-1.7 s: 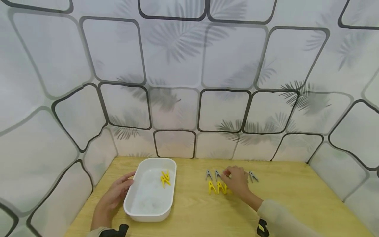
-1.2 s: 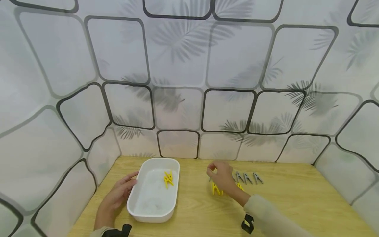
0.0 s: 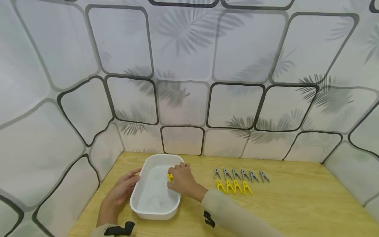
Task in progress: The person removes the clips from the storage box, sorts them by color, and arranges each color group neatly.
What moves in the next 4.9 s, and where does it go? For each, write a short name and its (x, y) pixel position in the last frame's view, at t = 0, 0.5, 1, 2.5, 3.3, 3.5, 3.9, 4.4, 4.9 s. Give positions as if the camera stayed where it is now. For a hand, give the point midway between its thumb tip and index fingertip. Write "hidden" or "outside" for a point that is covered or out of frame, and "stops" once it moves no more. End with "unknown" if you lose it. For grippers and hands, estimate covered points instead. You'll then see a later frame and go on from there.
yellow clip: (170, 179) (170, 178) (169, 176) (163, 181) (161, 169) (164, 166) (187, 162) (229, 156) (253, 163)
right hand: (169, 178) (172, 182) (169, 181) (167, 182) (165, 172) (170, 170) (192, 168) (231, 163) (254, 169)

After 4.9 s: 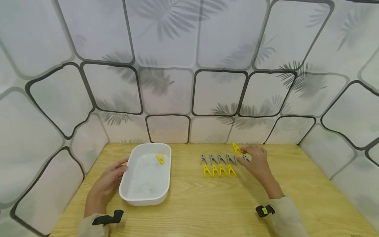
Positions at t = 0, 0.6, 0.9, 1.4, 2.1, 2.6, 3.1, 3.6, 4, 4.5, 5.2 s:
yellow clip: (237, 149) (239, 160) (240, 162) (240, 169) (238, 170) stops
right hand: (237, 155) (240, 163) (241, 166) (240, 173) (239, 175) (240, 176) (240, 176) (239, 173) (232, 169) (186, 155) (158, 158)

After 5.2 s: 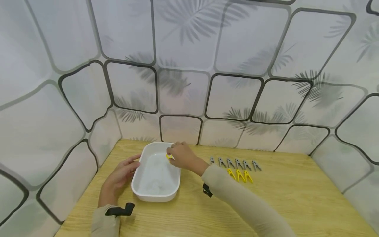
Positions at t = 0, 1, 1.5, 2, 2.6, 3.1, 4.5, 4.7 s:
yellow clip: (169, 157) (169, 158) (168, 157) (167, 157) (163, 159) (163, 159) (160, 160) (165, 159)
right hand: (170, 157) (170, 156) (170, 158) (169, 157) (163, 162) (164, 161) (160, 161) (165, 159)

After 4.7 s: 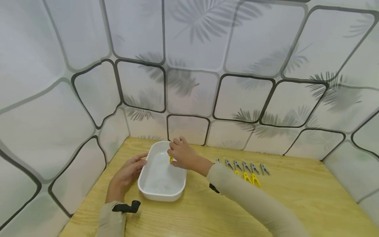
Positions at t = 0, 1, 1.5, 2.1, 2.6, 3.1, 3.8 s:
yellow clip: (171, 159) (224, 153) (256, 159) (263, 173) (266, 177) (265, 180) (265, 180)
right hand: (171, 159) (224, 153) (256, 162) (262, 176) (268, 180) (267, 186) (265, 186)

